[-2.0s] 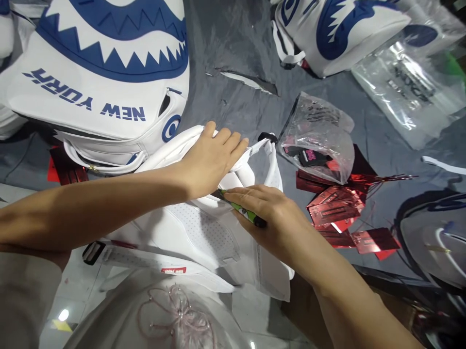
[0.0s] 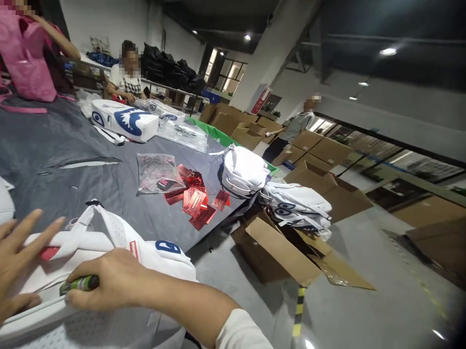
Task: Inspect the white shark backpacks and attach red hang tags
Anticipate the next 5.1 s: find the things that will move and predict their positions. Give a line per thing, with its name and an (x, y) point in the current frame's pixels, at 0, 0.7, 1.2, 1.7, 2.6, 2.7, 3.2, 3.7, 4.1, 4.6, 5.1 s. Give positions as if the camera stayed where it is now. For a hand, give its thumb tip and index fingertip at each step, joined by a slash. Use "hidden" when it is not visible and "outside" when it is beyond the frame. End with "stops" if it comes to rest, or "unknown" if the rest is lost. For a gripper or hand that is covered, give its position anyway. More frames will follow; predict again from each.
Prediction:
white shark backpack: hidden hidden outside (89, 342) (82, 335) (83, 332) (93, 324) (91, 322) (91, 326) (90, 325) (83, 326)
green pen-shaped tool: (80, 284) (62, 305) (46, 324) (63, 303) (41, 304) (57, 298) (35, 308) (35, 307) (46, 304) (47, 299) (44, 297)

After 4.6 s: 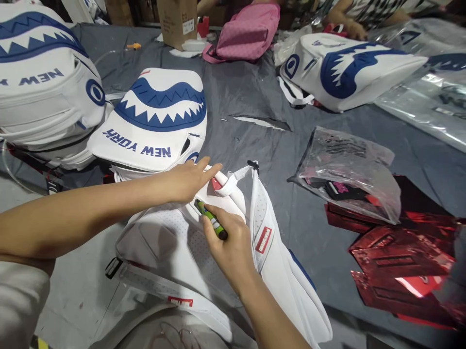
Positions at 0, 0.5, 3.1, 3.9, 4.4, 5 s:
white shark backpack: (217, 260) (213, 255) (205, 211) (208, 219) (175, 324) (181, 292)
green pen-shaped tool: (213, 221) (211, 217) hidden (345, 194) (285, 313) (285, 250)
small black and pink tag: hidden hidden hidden (347, 190) (248, 287) (246, 223)
left hand: (191, 188)/(221, 165) (192, 189)/(220, 166) (186, 188)/(218, 165) (190, 187)/(218, 164) (237, 274)/(262, 276) (184, 229)/(191, 208)

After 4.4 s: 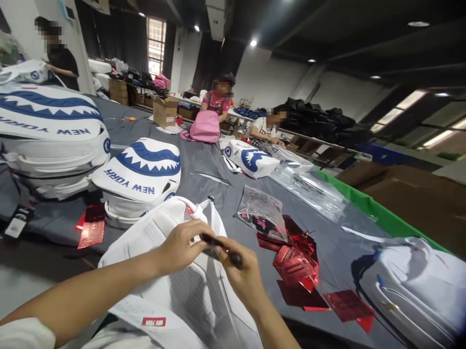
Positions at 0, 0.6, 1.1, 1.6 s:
white shark backpack: (175, 276) (172, 275) (174, 266) (165, 253)
green pen-shaped tool: (226, 252) (226, 234) (184, 228) (175, 214)
small black and pink tag: (211, 245) (209, 225) hidden hidden
left hand: (206, 240)/(216, 235) (173, 235)/(179, 219) (169, 227)/(172, 222) (165, 219)/(166, 201)
right hand: (223, 245)/(216, 241) (210, 229)/(209, 229) (187, 230)/(181, 230) (173, 219)/(169, 217)

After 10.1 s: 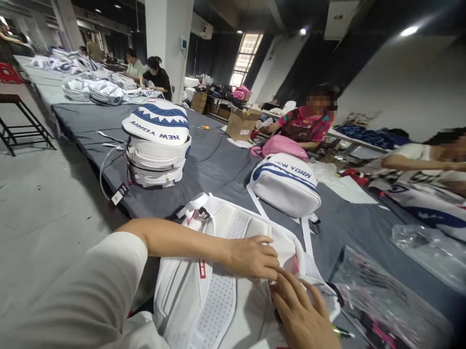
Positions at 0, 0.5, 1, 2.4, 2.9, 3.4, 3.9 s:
white shark backpack: (233, 276) (227, 271) (233, 274) (235, 276) (237, 273) (237, 271) (237, 266)
green pen-shaped tool: (341, 332) hidden hidden outside outside (322, 340) (320, 326)
left hand: (269, 273)/(268, 276) (269, 269)/(276, 254) (273, 238)/(260, 223) (273, 307)/(272, 304) (279, 302)/(270, 302) (276, 298)/(269, 299) (276, 293)/(270, 298)

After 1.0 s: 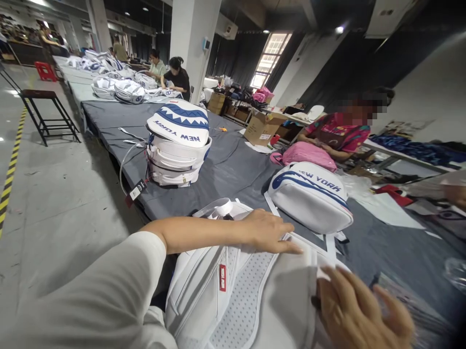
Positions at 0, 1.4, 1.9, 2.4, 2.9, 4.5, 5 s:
white shark backpack: (251, 286) (253, 288) (256, 286) (255, 283) (255, 278) (262, 292) (231, 321)
left hand: (300, 255)/(283, 235) (294, 329)/(294, 325) (302, 325)/(292, 322) (298, 319)/(290, 318) (298, 314)/(290, 318) (303, 329)/(309, 316) outside/(273, 345)

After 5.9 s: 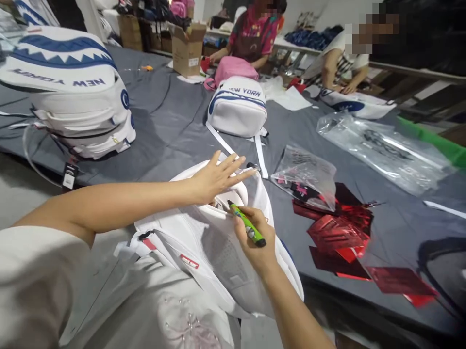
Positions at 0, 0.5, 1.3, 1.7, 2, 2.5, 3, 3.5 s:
white shark backpack: (218, 238) (216, 225) (219, 217) (217, 216) stops
green pen-shaped tool: (247, 224) (238, 213) (247, 212) (247, 214) (250, 211) (245, 212) (243, 211) (239, 208)
left hand: (216, 199)/(251, 172) (222, 188)/(247, 166) (230, 189)/(259, 170) (234, 192)/(257, 173) (232, 191)/(259, 171) (228, 185)/(253, 169) (227, 184)/(253, 169) (232, 189)/(252, 167)
right hand: (235, 219)/(237, 209) (234, 211)/(227, 205) (241, 210)/(233, 203) (240, 211)/(234, 203) (242, 209)/(234, 202) (240, 211)/(234, 202) (235, 207)/(230, 200) (230, 202)/(226, 197)

